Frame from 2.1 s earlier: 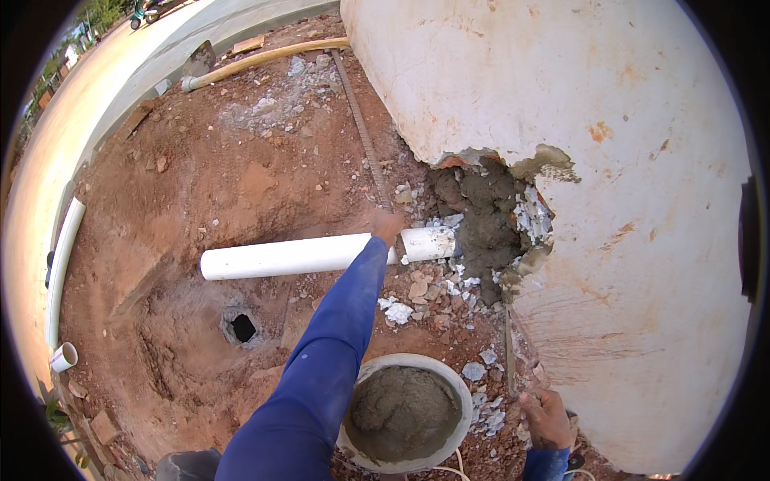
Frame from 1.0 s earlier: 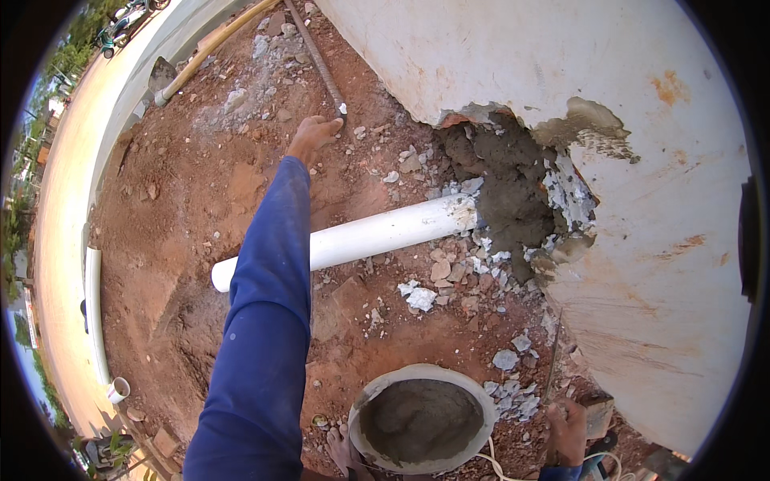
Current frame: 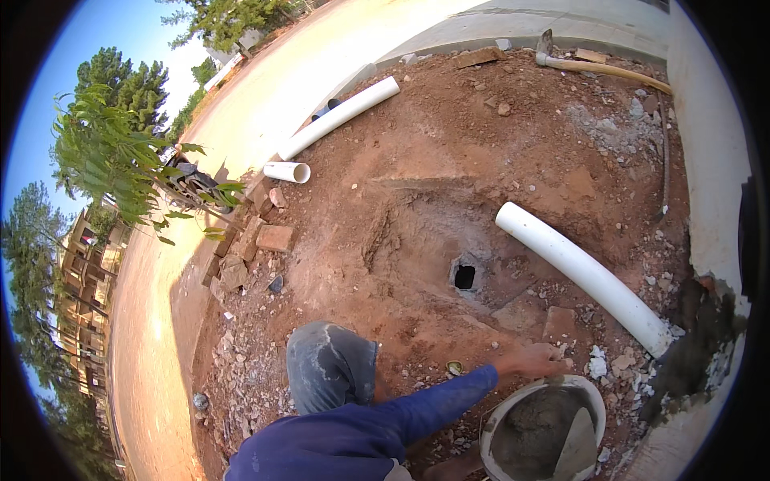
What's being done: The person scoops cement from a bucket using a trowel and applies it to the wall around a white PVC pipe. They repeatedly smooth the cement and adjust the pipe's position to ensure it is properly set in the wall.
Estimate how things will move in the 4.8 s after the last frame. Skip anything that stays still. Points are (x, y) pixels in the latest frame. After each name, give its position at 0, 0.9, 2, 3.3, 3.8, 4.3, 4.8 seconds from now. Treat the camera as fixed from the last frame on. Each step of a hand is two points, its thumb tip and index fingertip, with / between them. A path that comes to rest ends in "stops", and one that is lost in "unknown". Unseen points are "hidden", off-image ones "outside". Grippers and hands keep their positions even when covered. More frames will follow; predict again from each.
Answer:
wooden-handled trowel: (577, 450) (576, 452) (540, 452) (573, 387) (683, 324) (586, 445) (543, 457)
white bucket of cement: (543, 433) (545, 431) (553, 435) (542, 431) (538, 436) (547, 434) (553, 445)
left hand: (571, 363)/(547, 370) (524, 388)/(525, 386) (522, 389)/(530, 389) (506, 387)/(516, 386) (487, 401)/(491, 391) (509, 397)/(518, 392) (525, 411)/(533, 401)
right hand: outside outside outside (569, 432)/(577, 440) (684, 338)/(674, 355) outside (525, 478)/outside

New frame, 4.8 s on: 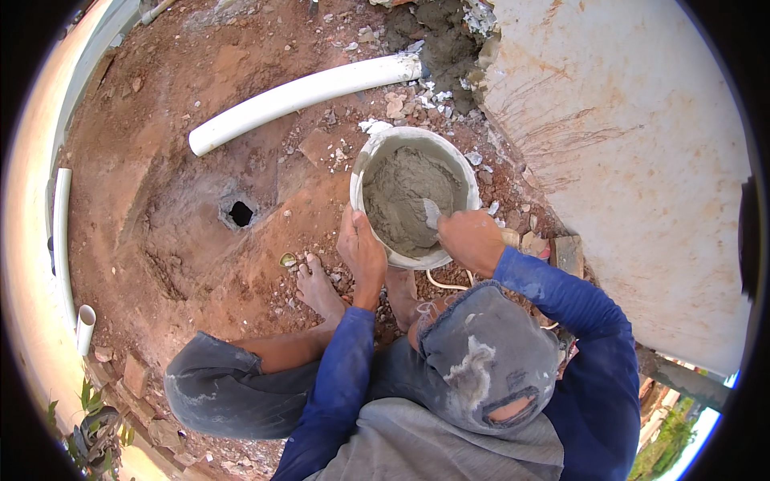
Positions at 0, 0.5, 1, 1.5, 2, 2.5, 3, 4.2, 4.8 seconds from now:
wooden-handled trowel: (430, 213) (424, 228) (405, 189) (382, 37) (444, 163) (439, 223) (422, 210) (418, 91) (402, 231)
white bucket of cement: (414, 197) (422, 199) (395, 204) (406, 212) (403, 202) (423, 198) (401, 202) (397, 217) (377, 208)
left hand: (358, 211)/(357, 200) (363, 210)/(361, 198) (326, 224)/(329, 215) (338, 240)/(330, 231) (339, 223)/(340, 212) (373, 208)/(372, 198) (334, 223)/(338, 215) (327, 245)/(324, 242) (316, 232)/(322, 227)
right hand: (443, 238)/(452, 233) (453, 250)/(466, 250) (441, 214)/(456, 214) (403, 45)/(411, 57) (486, 179)/(502, 175) (452, 244)/(463, 240) (458, 242)/(469, 238) (446, 113)/(455, 124) (481, 193)/(481, 189)

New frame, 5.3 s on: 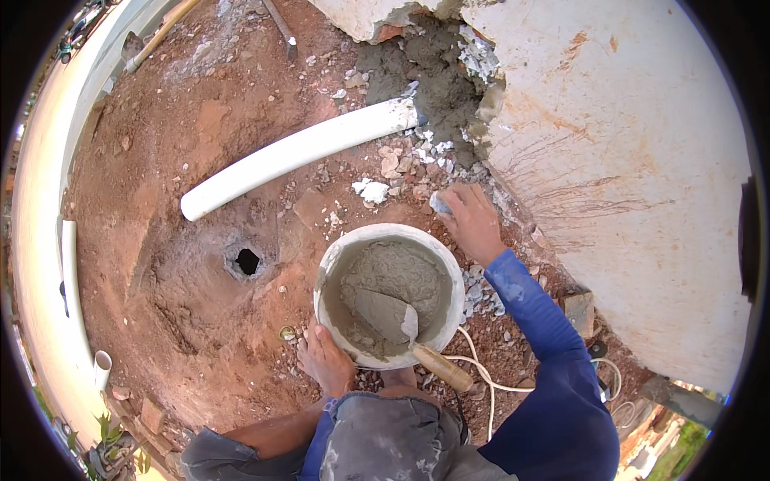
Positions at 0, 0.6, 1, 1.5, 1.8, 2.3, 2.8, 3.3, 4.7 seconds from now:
white bucket of cement: (389, 296) (403, 302) (401, 302) (382, 295) (380, 290) (384, 295) (398, 301) (399, 301) (358, 293)
flat grey stone chip: (440, 203) (400, 89) (399, 89) (390, 83) stops
grey stone chip: hidden hidden hidden (505, 293) (504, 294) (502, 295) (499, 257) hidden (402, 85)
grey stone chip: hidden hidden hidden hidden (460, 315) (460, 315) hidden hidden (453, 299)
left hand: (319, 329)/(320, 316) (334, 337)/(332, 320) (330, 335)/(330, 322) (312, 326)/(317, 320) (310, 322)/(317, 314) (312, 323)/(318, 312) (322, 335)/(323, 323) (330, 332)/(331, 318) (298, 319)/(303, 314)
right hand: (445, 214)/(440, 193) (403, 80)/(400, 81) (409, 89)/(408, 90) (521, 277)/(519, 272) (475, 302)/(487, 289) (499, 307)/(511, 288) (500, 258)/(504, 248) (391, 83)/(391, 79) (451, 304)/(465, 294)

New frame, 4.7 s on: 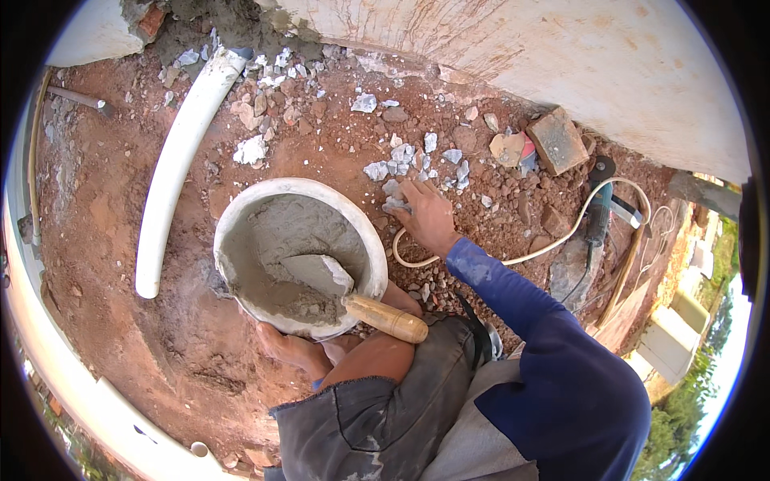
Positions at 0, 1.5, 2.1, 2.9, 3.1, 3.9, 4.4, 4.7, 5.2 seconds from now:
white bucket of cement: (301, 257) (341, 250) (340, 249) (330, 250) (318, 254) (327, 252) (336, 250) (328, 252) (336, 246)
grey stone chip: (395, 202) hidden (176, 40) stops
small grey stone chip: hidden hidden hidden hidden hidden (235, 117) (207, 82) (196, 67) (182, 48)
left hand: (262, 324)/(269, 311) (300, 321)/(304, 308) (299, 322)/(302, 310) (282, 325)/(290, 308) (269, 323)/(283, 310) (280, 324)/(292, 311) (292, 324)/(297, 308) stops
right hand: (399, 207)/(405, 188) (189, 39)/(187, 37) (210, 42)/(207, 41) (278, 92)/(273, 91) (397, 121)/(394, 112) (258, 129)/(250, 110) (188, 68)/(186, 63) (201, 49)/(202, 46) (197, 151)/(202, 137)

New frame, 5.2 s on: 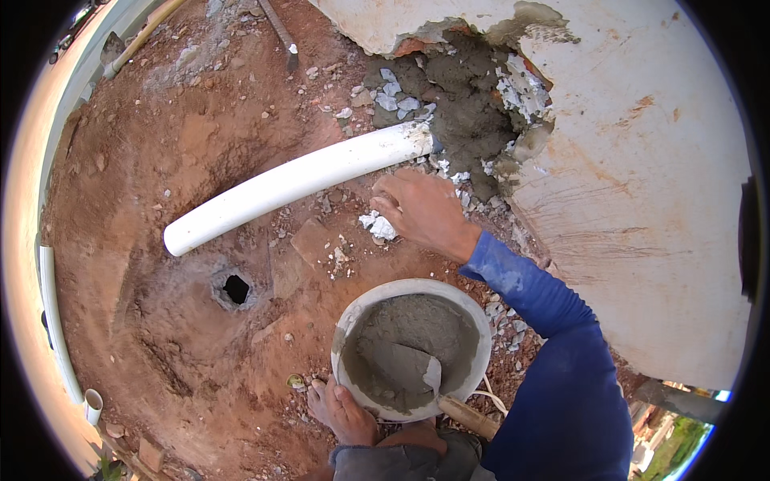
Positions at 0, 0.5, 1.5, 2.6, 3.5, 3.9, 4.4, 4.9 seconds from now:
wooden-handled trowel: (417, 368) (423, 361) (442, 339) (440, 382) (477, 339) (451, 354) (476, 314) (454, 357)
white bucket of cement: (411, 349) (416, 334) (430, 337) (447, 352) (443, 344) stops
left hand: (336, 391)/(333, 375) (342, 376)/(336, 356) (367, 361)/(363, 334) (385, 372)/(378, 345) (377, 362)/(372, 338) (376, 365)/(371, 340) (382, 362)/(378, 339) (380, 364)/(379, 340)
right hand: (380, 202)/(389, 194) (450, 404)/(466, 379) (482, 375)/(488, 353) (450, 398)/(454, 398) (512, 363)/(514, 355) (467, 376)/(469, 364) (500, 350)/(510, 339) (467, 380)/(477, 365)

